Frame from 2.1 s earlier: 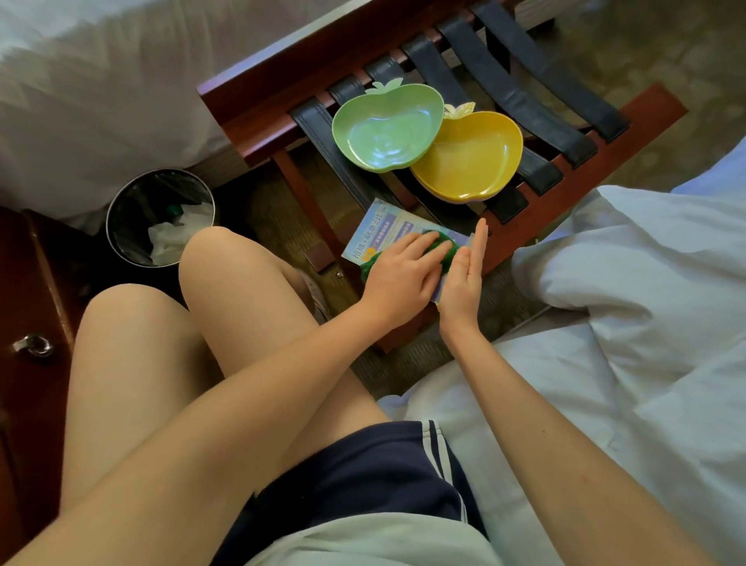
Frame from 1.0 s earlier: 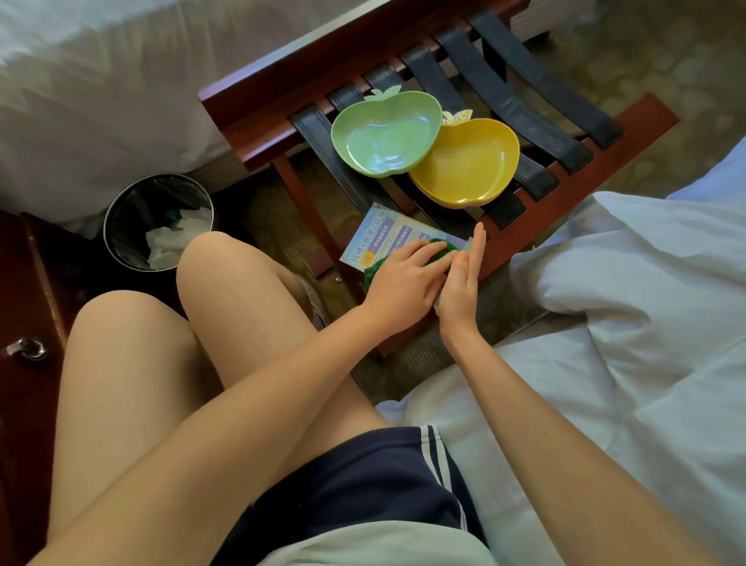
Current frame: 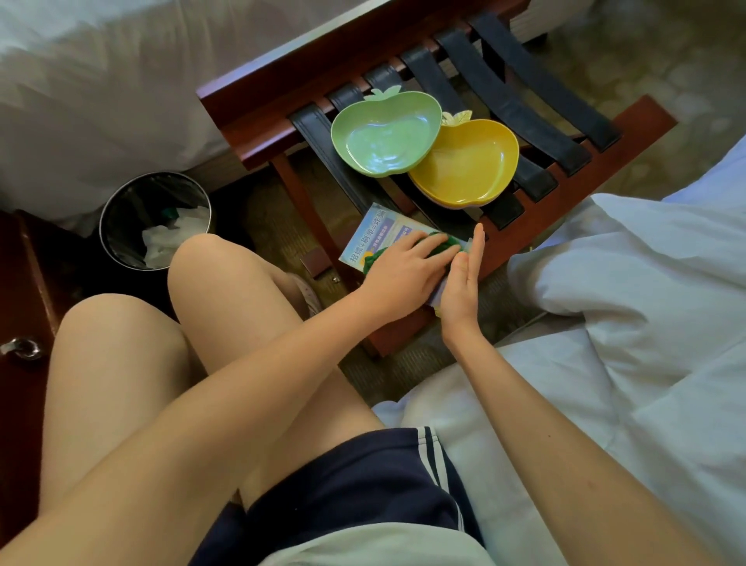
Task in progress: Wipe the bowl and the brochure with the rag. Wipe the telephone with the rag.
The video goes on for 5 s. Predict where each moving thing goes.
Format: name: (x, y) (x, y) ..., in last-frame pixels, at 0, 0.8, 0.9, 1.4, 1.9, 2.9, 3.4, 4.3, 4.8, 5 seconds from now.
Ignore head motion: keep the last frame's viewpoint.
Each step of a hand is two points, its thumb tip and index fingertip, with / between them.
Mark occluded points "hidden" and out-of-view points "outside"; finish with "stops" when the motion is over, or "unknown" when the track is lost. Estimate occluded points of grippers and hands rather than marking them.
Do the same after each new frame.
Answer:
green rag: (413, 254) (406, 273) (401, 265) (371, 243) (380, 247) (370, 264) (368, 262) (246, 217) outside outside
blue brochure: (403, 252) (405, 253) (405, 254) (410, 253) (410, 254) (428, 239) stops
left hand: (438, 272)/(448, 256) (425, 286)/(429, 267) (418, 277)/(419, 261) (401, 234)/(398, 209) (395, 253)/(396, 232) (358, 239)/(367, 223) (354, 235)/(360, 224) (241, 164)/(239, 166) outside outside
right hand: (463, 251)/(478, 227) (460, 252)/(475, 227) (458, 248)/(475, 223) (458, 249)/(475, 223) (456, 248)/(473, 223) (478, 239)/(501, 219) (482, 236)/(505, 214) (228, 176)/(222, 182) outside outside

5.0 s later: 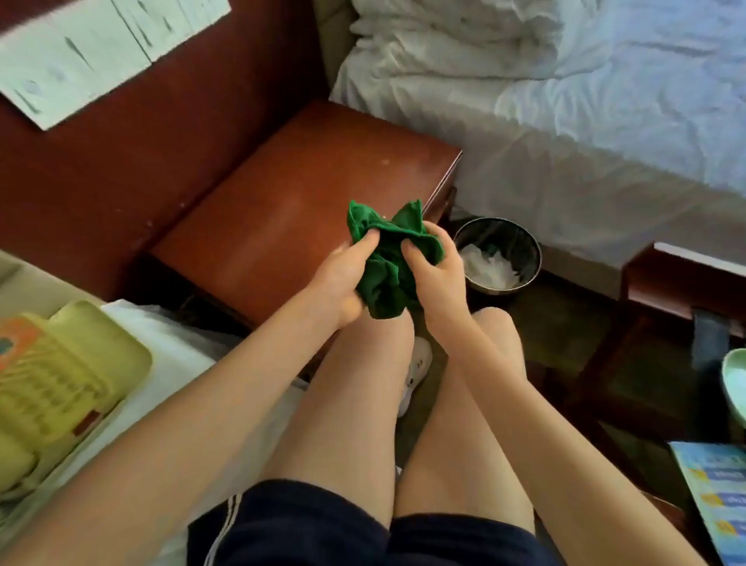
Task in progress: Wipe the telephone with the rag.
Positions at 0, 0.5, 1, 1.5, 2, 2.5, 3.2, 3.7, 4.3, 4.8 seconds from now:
green rag: (389, 257) (166, 333) outside outside outside outside (22, 424) (5, 363) outside (87, 356)
left hand: (379, 233)/(385, 235) (148, 308)/(175, 303) outside outside outside (22, 386)/(6, 357) (61, 445)/(52, 411) (15, 357)/outside outside (117, 361)/(110, 352)
right hand: (404, 242)/(409, 223) (147, 308)/(148, 297) (3, 366)/(9, 348) (109, 353)/(109, 327) (156, 353)/(142, 330) (176, 368)/(147, 336) (186, 381)/(175, 345) (193, 379)/(166, 346) (186, 382)/(159, 357) (182, 383)/(169, 360)

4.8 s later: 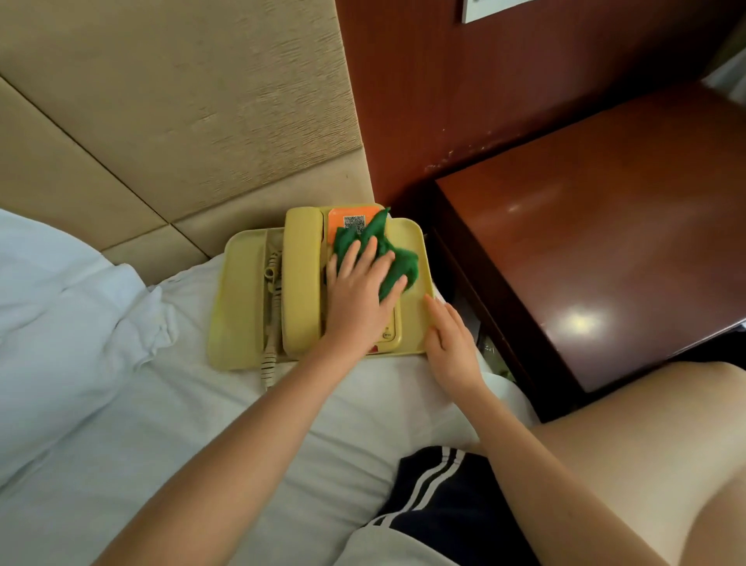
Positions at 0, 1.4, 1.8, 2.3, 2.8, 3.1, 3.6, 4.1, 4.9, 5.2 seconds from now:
green rag: (377, 256) (370, 208) (385, 302) (367, 206) (384, 302) (371, 217) (382, 292) (370, 219) (366, 223) (377, 291)
left hand: (401, 275)/(388, 261) (400, 220)/(385, 198) (399, 342)/(397, 315) (392, 206)/(380, 198) (404, 336)/(398, 319) (398, 225)/(390, 210) (405, 321)/(399, 303) (399, 235)/(393, 212) (395, 238)/(386, 215) (404, 319)/(397, 295)

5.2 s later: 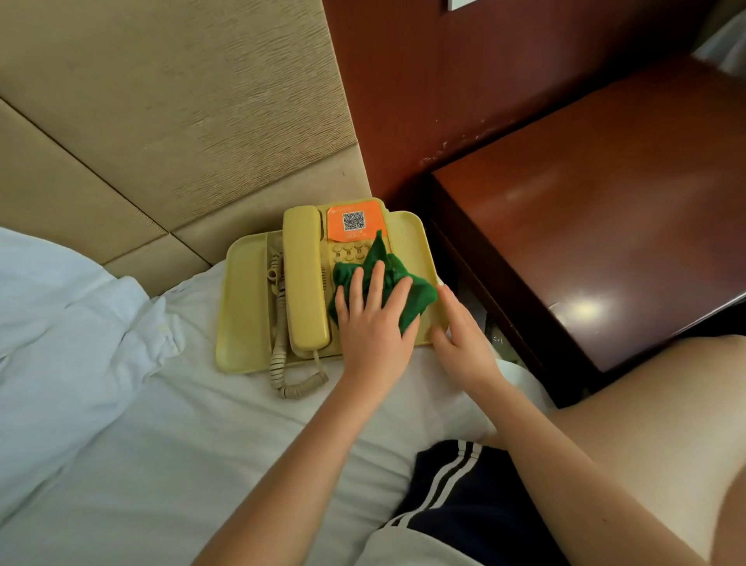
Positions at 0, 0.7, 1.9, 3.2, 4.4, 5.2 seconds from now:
green rag: (382, 286) (379, 262) (371, 225) (394, 291) (272, 273) (249, 240)
yellow corded telephone: (343, 277) (343, 277) (343, 277) (343, 277) (355, 277) (377, 272)
left hand: (411, 311)/(402, 288) (406, 289)/(397, 266) (396, 237)/(388, 215) (415, 324)/(409, 311) (275, 249)/(271, 249) (253, 227)/(232, 206)
right hand: (433, 327)/(428, 282) (435, 327)/(432, 284) (434, 323)/(432, 283) (435, 311)/(418, 276) (400, 271)/(433, 233) (408, 259)/(417, 225)

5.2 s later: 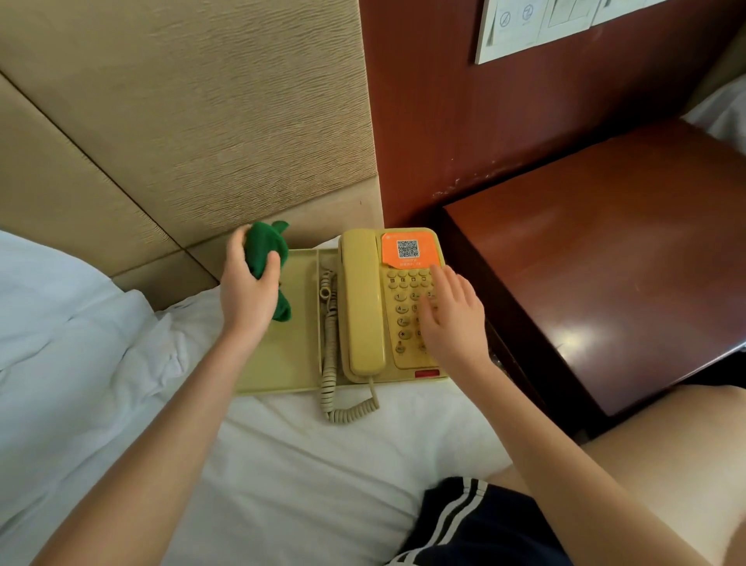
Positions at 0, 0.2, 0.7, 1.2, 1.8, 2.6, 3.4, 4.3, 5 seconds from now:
green rag: (267, 263) (281, 286) (279, 304) (278, 291) (278, 282) (280, 280) (280, 275) (280, 277) (285, 307)
left hand: (272, 250)/(252, 228) (312, 294)/(299, 272) (305, 316)/(301, 295) (304, 302)/(309, 281) (301, 286)/(299, 267) (300, 279)/(293, 260) (293, 275)/(291, 261) (291, 279)/(289, 260) (290, 313)/(300, 294)
right hand: (424, 292)/(434, 259) (388, 299)/(392, 264) (387, 307)/(391, 272) (391, 306)/(392, 273) stops

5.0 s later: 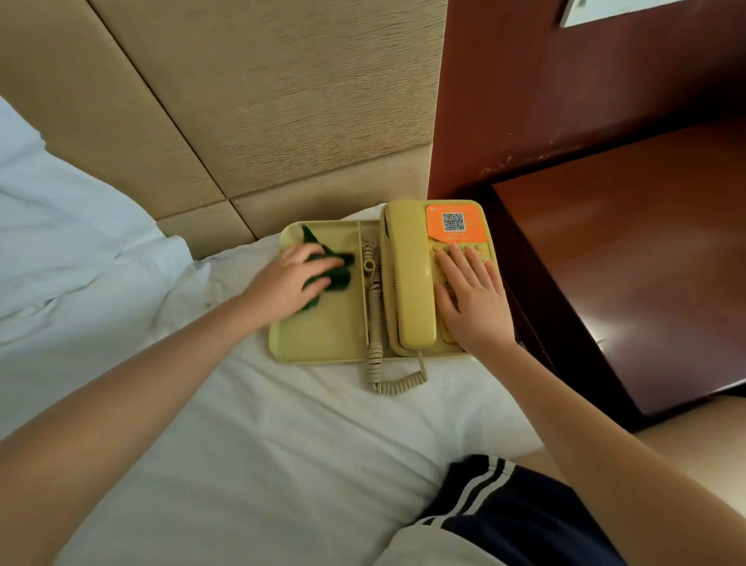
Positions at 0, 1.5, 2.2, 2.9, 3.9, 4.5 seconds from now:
green rag: (323, 270) (293, 290) (320, 252) (317, 240) (325, 243) (341, 344)
left hand: (328, 276)/(338, 258) (300, 299)/(289, 290) (327, 255)/(332, 236) (325, 240)/(324, 225) (333, 245)/(335, 229) (344, 356)/(359, 349)

